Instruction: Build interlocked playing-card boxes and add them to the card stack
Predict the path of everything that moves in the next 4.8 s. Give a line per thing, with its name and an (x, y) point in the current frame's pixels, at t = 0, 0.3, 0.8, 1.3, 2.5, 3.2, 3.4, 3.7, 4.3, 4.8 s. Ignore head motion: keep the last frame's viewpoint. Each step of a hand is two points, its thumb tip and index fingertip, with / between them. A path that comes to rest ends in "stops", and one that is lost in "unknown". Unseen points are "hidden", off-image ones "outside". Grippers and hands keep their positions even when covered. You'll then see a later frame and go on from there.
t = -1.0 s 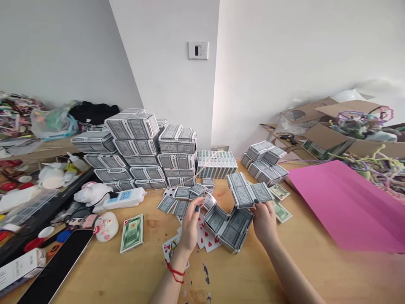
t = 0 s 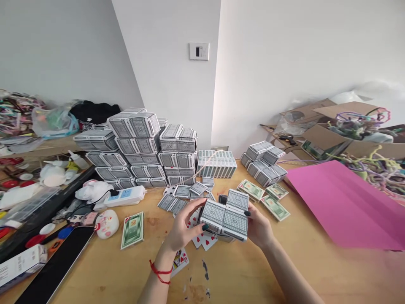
L-shaped playing-card box base: (226, 237) (226, 237) (226, 237) (226, 237) (220, 231) (220, 232) stops
L-shaped playing-card lid: (228, 217) (225, 215) (220, 211) (220, 214) (219, 214) (219, 214) (220, 214) stops
left hand: (206, 225)/(206, 198) (206, 224)/(205, 200) (200, 215)/(204, 200) (202, 223)/(206, 206) (200, 225)/(207, 213) (201, 224)/(209, 219) (202, 225)/(209, 219) (205, 224)/(210, 213) (209, 226)/(207, 200) (207, 225)/(207, 201)
right hand: (246, 211)/(237, 205) (242, 207)/(238, 206) (239, 216)/(231, 202) (236, 238)/(228, 205) (234, 243)/(224, 214) (232, 240)/(223, 216) (232, 238)/(224, 216) (233, 237)/(226, 214) stops

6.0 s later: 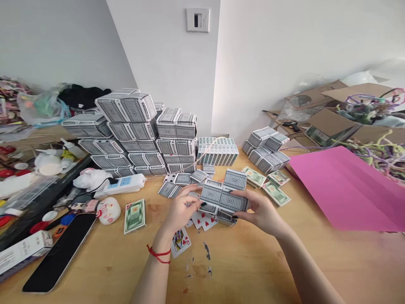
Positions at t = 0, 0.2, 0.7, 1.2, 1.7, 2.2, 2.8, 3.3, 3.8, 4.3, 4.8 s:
left hand: (202, 202)/(202, 210) (201, 202)/(201, 210) (199, 203)/(204, 206) (197, 203)/(205, 206) (200, 204)/(199, 204) (215, 209)/(208, 186) (212, 213)/(210, 192) (208, 209)/(213, 200) (210, 208)/(213, 199) (210, 203)/(210, 189) (208, 200)/(210, 191)
right hand: (236, 215)/(232, 195) (235, 216)/(229, 197) (235, 222)/(232, 207) unknown

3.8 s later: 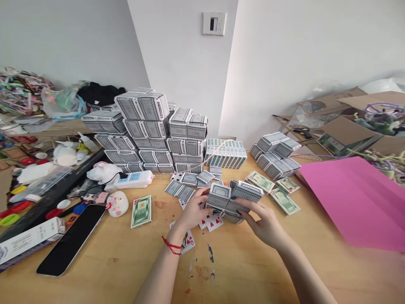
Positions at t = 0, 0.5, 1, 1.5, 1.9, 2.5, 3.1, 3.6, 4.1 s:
left hand: (216, 210)/(220, 201) (217, 204)/(217, 190) (215, 202)/(217, 192) (215, 201)/(212, 194) (213, 198)/(208, 198) (213, 197)/(210, 197) (215, 197)/(211, 197) (216, 197)/(213, 196) (217, 199)/(214, 201)
right hand: (245, 212)/(235, 203) (243, 213)/(234, 203) (242, 208)/(241, 190) (242, 209)/(242, 210) (240, 208)/(239, 202) (240, 216)/(237, 200) (244, 212)/(241, 202) (247, 211)/(241, 199) (252, 210)/(247, 204)

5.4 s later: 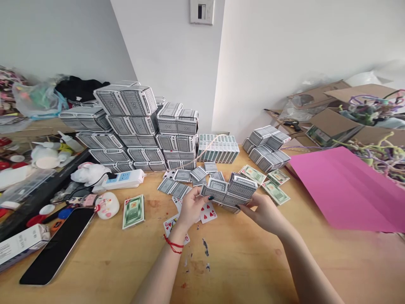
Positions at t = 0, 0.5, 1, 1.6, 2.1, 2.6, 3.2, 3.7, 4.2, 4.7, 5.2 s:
L-shaped playing-card box base: (228, 207) (227, 205) (226, 203) (226, 200) (227, 202) (221, 207) (217, 200) (215, 191) (214, 190) (218, 187) (220, 188)
L-shaped playing-card lid: (230, 190) (230, 188) (230, 186) (227, 184) (227, 187) (228, 194) (227, 189) (227, 188) (227, 187) (234, 188) (239, 187)
left hand: (210, 196)/(207, 197) (210, 194)/(206, 197) (211, 193)/(208, 195) (210, 195)/(212, 189) (218, 207)/(213, 180) (225, 215)/(222, 201) (219, 207)/(221, 196) (221, 203)/(222, 206) (225, 207)/(230, 207) (235, 208)/(238, 212) (238, 207)/(241, 210)
right hand: (243, 206)/(238, 204) (243, 203)/(239, 199) (243, 202)/(237, 197) (238, 195)/(243, 175) (243, 186)/(245, 179) unknown

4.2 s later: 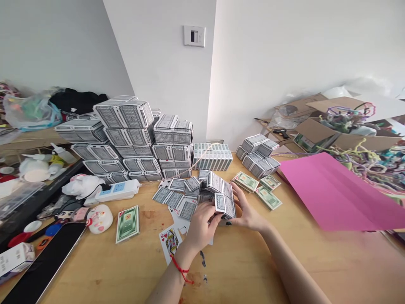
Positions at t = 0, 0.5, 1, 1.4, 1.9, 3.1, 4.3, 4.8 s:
L-shaped playing-card box base: (209, 198) (213, 194) (216, 196) (214, 195) (211, 206) (208, 201) (212, 211) (208, 205)
L-shaped playing-card lid: (222, 194) (229, 195) (233, 193) (230, 194) (222, 198) (221, 197) (220, 200) (225, 195)
left hand: (220, 214)/(225, 214) (230, 215)/(233, 219) (233, 213)/(236, 216) (231, 212)/(232, 218) (216, 216)/(223, 220) (218, 221)/(223, 221) (203, 206)/(199, 186) (201, 206)/(200, 192)

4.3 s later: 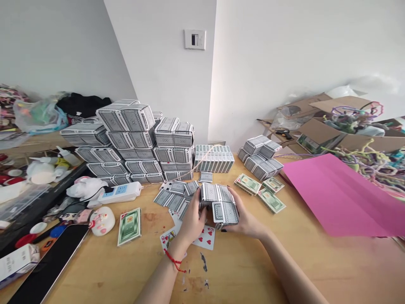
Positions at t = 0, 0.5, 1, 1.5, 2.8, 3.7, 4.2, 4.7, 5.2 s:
L-shaped playing-card box base: (213, 215) (209, 208) (202, 209) (200, 208) (202, 212) (197, 209) (197, 208) (197, 207) (199, 210)
L-shaped playing-card lid: (221, 203) (226, 198) (216, 203) (216, 203) (222, 202) (208, 196) (208, 196) (207, 197) (210, 198)
left hand: (205, 209)/(200, 189) (202, 209)/(201, 195) (206, 212)/(207, 202) (206, 213)/(205, 201) (207, 216)/(210, 205) (201, 209)/(203, 200) (202, 209)/(203, 201) (202, 210)/(200, 199) (205, 213)/(205, 204)
right hand: (226, 230)/(230, 188) (231, 231)/(229, 188) (224, 229)/(220, 194) (218, 221)/(217, 194) (221, 214)/(215, 198) (221, 219)/(216, 197) (221, 221)/(215, 196) (216, 227)/(213, 197) (220, 226)/(222, 193)

